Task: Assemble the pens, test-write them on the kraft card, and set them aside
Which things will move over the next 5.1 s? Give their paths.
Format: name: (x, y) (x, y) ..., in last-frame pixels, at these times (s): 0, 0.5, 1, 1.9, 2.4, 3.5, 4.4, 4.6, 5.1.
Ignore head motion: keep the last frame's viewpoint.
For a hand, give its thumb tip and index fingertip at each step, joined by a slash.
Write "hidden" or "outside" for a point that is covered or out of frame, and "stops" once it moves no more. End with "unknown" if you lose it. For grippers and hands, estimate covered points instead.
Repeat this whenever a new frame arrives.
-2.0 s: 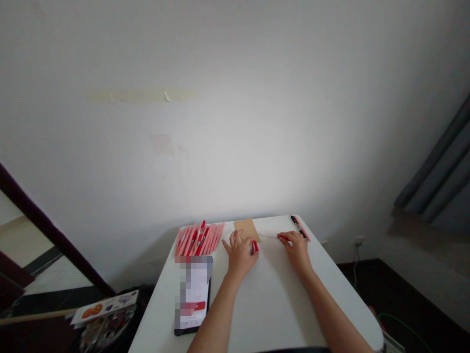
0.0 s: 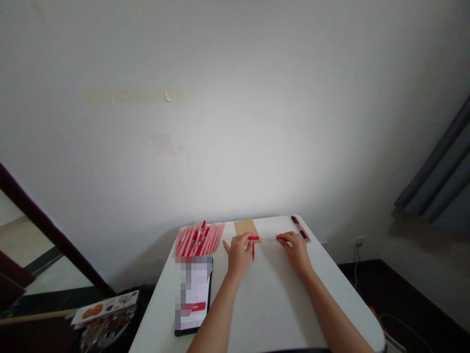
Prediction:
red rubber pen grip: (254, 238) (255, 239) (258, 242) (258, 243) (256, 241) (263, 235) stops
left hand: (251, 242)/(254, 236) (251, 243)/(254, 238) (255, 245)/(257, 240) (255, 245)/(258, 242) (252, 243)/(255, 240) (254, 251)/(252, 248) (255, 253)/(254, 250) (255, 251)/(255, 251) (253, 249)/(255, 249)

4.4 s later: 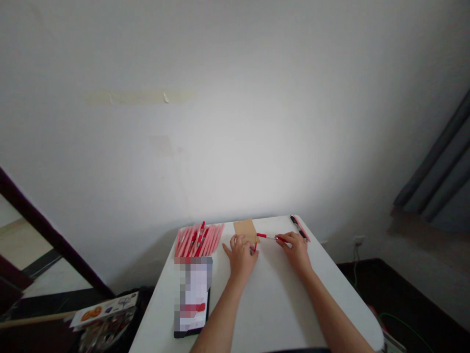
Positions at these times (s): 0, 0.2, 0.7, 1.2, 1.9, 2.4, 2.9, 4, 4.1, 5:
red ink refill: (255, 248) (256, 246) (256, 245) (249, 239) (247, 239) (248, 240) (251, 244) stops
left hand: (255, 253)/(254, 251) (255, 251)/(255, 252) (253, 250)/(255, 249) (244, 242)/(246, 241) (241, 242)/(243, 240) (240, 243)/(244, 242) (249, 245)/(251, 245) stops

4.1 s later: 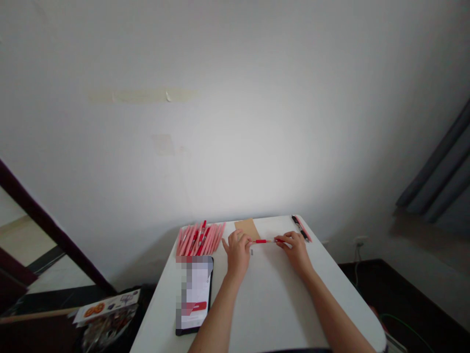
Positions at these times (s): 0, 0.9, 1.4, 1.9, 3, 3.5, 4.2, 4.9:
left hand: (249, 243)/(251, 241) (250, 242)/(252, 240) (248, 246)/(249, 243) (250, 252)/(251, 252) (248, 242)/(251, 242) (248, 241)/(249, 241) (248, 243)/(251, 244) (251, 244)/(253, 244)

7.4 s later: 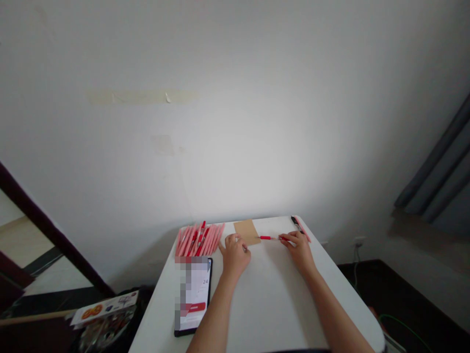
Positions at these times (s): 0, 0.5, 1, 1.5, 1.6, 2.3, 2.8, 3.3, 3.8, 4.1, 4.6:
clear pen barrel with red clip: (278, 238) (277, 239) (275, 240) (275, 241) (275, 241) (272, 242) stops
red rubber pen grip: (265, 237) (264, 239) (263, 241) (262, 242) (261, 242) (260, 243) stops
left hand: (244, 251)/(247, 250) (246, 243)/(245, 243) (246, 241)/(245, 243) (247, 241)/(248, 244) (248, 241)/(248, 244) (251, 243)/(251, 244) (251, 243)/(251, 247) (249, 243)/(250, 246) (249, 244)/(250, 245) (248, 242)/(249, 243) (247, 240)/(248, 242)
right hand: (282, 237)/(279, 237) (281, 238)/(279, 237) (279, 240)/(276, 239) (278, 240)/(275, 239) (278, 240)/(275, 240) (276, 241)/(273, 241) stops

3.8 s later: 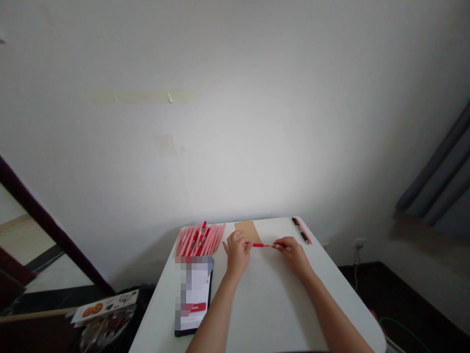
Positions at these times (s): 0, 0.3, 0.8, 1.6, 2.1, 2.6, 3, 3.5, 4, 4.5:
left hand: (249, 244)/(250, 245) (248, 243)/(249, 243) (248, 240)/(249, 243) (248, 240)/(249, 243) (249, 242)/(250, 236) (249, 244)/(252, 242) (250, 242)/(250, 243) (251, 242)/(252, 242) (251, 244)/(253, 251) (249, 243)/(251, 246)

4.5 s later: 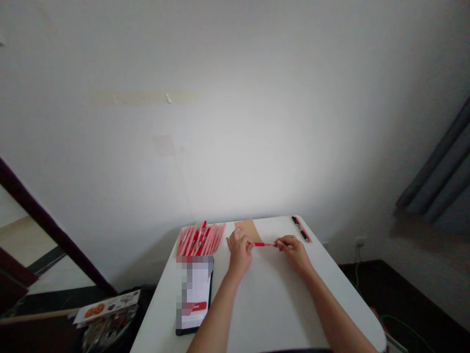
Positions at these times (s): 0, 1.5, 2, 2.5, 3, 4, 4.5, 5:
clear pen barrel with red clip: (272, 244) (273, 240) (286, 239) (292, 244) (292, 245) (292, 244) (291, 242) (288, 237)
red rubber pen grip: (259, 244) (260, 242) (276, 245) (281, 250) (281, 251) (282, 251) (283, 250) (278, 245)
small silver pen tip cone: hidden hidden (269, 248) (275, 254) (275, 255) (276, 255) (278, 255) (273, 250)
left hand: (250, 243)/(252, 245) (252, 241)/(253, 244) (263, 250)/(263, 243) (266, 260)/(262, 244) (266, 260)/(263, 244) (266, 260)/(263, 244) (254, 249)/(249, 239) (249, 249)/(250, 242)
right hand: (277, 241)/(275, 246) (279, 239)/(280, 233) (294, 231)/(292, 230) (304, 232)/(302, 240) (304, 232)/(301, 239) (302, 230)/(301, 239) (298, 229)/(294, 227) (289, 233)/(290, 234)

